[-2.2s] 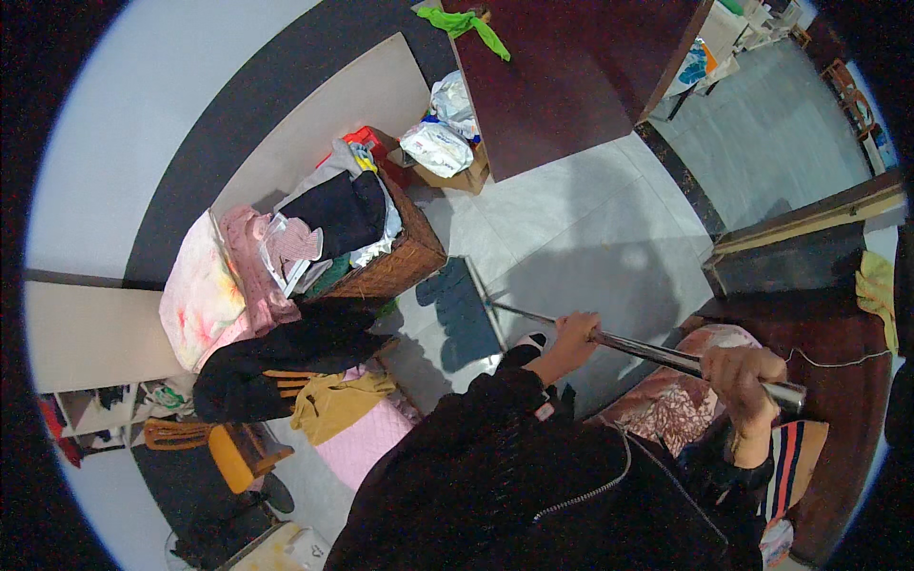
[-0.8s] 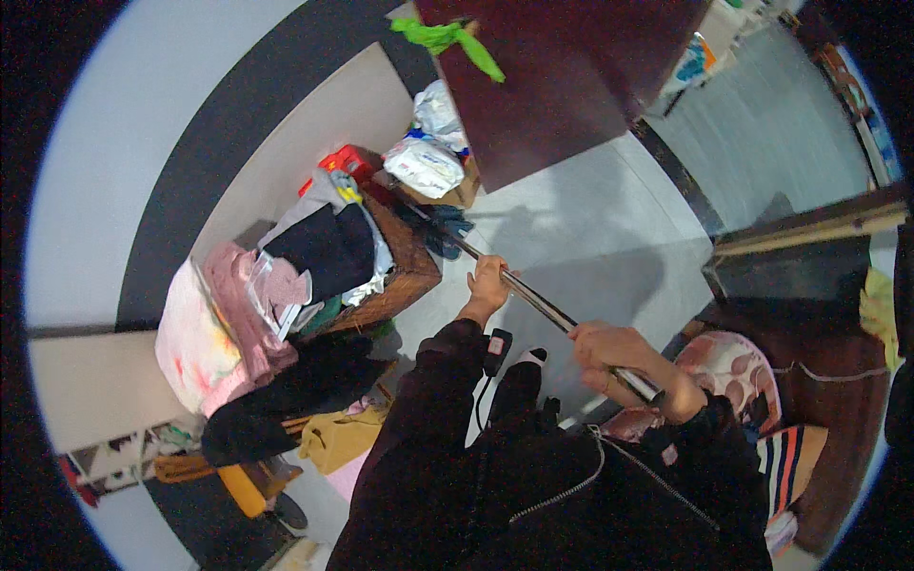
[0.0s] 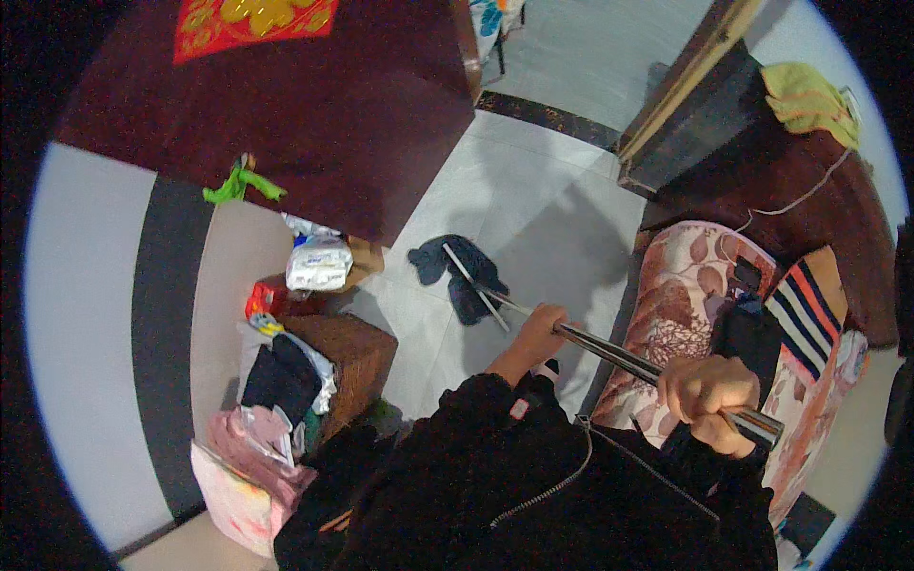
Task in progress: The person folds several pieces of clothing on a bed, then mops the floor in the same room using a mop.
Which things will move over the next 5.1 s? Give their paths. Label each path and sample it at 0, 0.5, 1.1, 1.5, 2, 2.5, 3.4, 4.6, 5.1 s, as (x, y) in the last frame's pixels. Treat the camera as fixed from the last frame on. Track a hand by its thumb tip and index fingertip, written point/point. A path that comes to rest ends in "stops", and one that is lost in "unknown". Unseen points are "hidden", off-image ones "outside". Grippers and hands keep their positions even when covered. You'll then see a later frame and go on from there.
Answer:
metal-handled mop with dark blue cloth: (523, 311) (655, 292) (592, 199) (612, 173) (600, 130) (632, 194) (641, 337) (622, 402) (605, 442)
left hand: (567, 329)/(561, 325) (652, 328)/(650, 324) (598, 252)/(596, 248) (620, 242)/(611, 239) (597, 195)/(597, 185) (613, 258)/(620, 253) (601, 376)/(606, 374) (571, 431)/(575, 430) (562, 469)/(562, 464)
right hand: (706, 429)/(714, 418) (785, 412)/(773, 428) (749, 275)/(744, 294) (771, 239)/(762, 265) (679, 225)/(676, 219) (717, 299)/(701, 306) (674, 507)/(653, 506) (586, 570)/(576, 569) outside

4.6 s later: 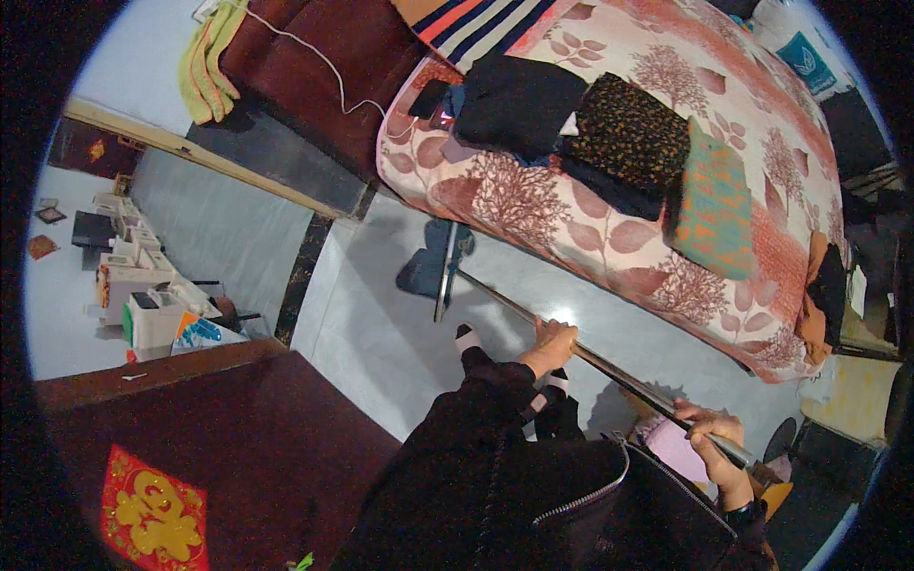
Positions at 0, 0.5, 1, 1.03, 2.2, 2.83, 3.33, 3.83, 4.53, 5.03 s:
metal-handled mop with dark blue cloth: (524, 313) (566, 342) (416, 269) (409, 264) (632, 375) (617, 327) (620, 277) (703, 207) hidden hidden
left hand: (570, 348)/(570, 342) (608, 368)/(603, 366) (475, 285)/(468, 284) (470, 281)/(463, 280) (661, 405)/(661, 387) (411, 342)/(407, 343) (327, 415)/(332, 422) (349, 398)/(353, 398) (322, 410)/(325, 409) (268, 361)/(275, 363)
right hand: (692, 437)/(691, 440) (744, 457)/(729, 463) (554, 378)/(547, 358) (540, 375)/(534, 354) (798, 517)/(782, 508) (858, 297)/(837, 323) (802, 110)/(806, 144) (568, 185)/(575, 186) (408, 192)/(416, 193) (238, 216)/(244, 212)

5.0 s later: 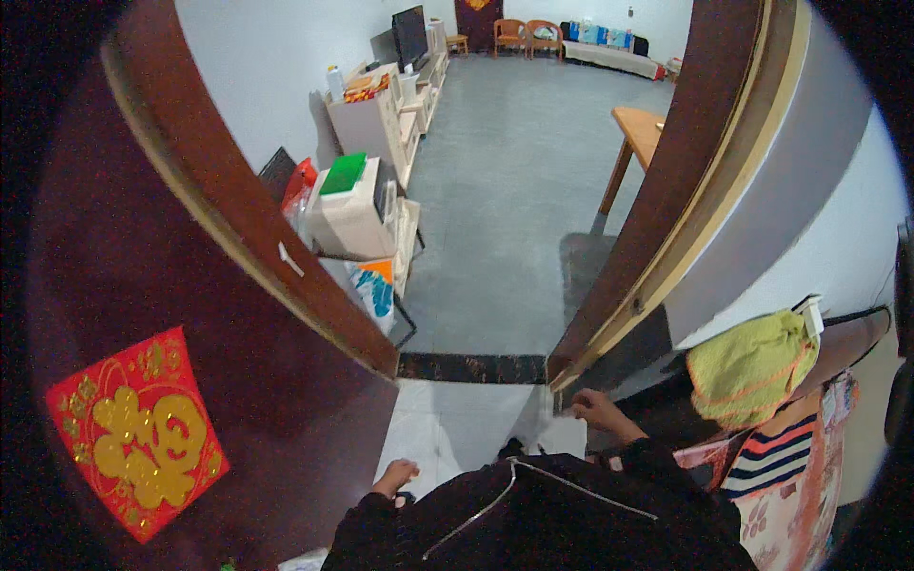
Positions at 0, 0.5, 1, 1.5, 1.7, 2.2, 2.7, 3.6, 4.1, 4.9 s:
black plastic camera cover: hidden hidden (703, 176) (703, 176) (703, 176) (703, 176) (717, 212) (630, 44) (620, 24) (617, 20)
left hand: (415, 463)/(417, 469) (418, 431)/(417, 441) (408, 297)/(408, 302) (473, 224)/(473, 226) (480, 200)/(480, 203) (514, 147)/(513, 150) (535, 117)/(535, 120) (622, 54)/(634, 56) (611, 21)/(616, 16) (606, 19)/(615, 19)
right hand: (572, 406)/(575, 402) (496, 322)/(493, 319) (543, 273)/(543, 277) (586, 217)/(586, 219) (590, 214)/(591, 218) (652, 169)/(654, 169) (705, 215)/(709, 219) (637, 62)/(636, 59) (623, 37)/(634, 31) (619, 40)/(629, 32)

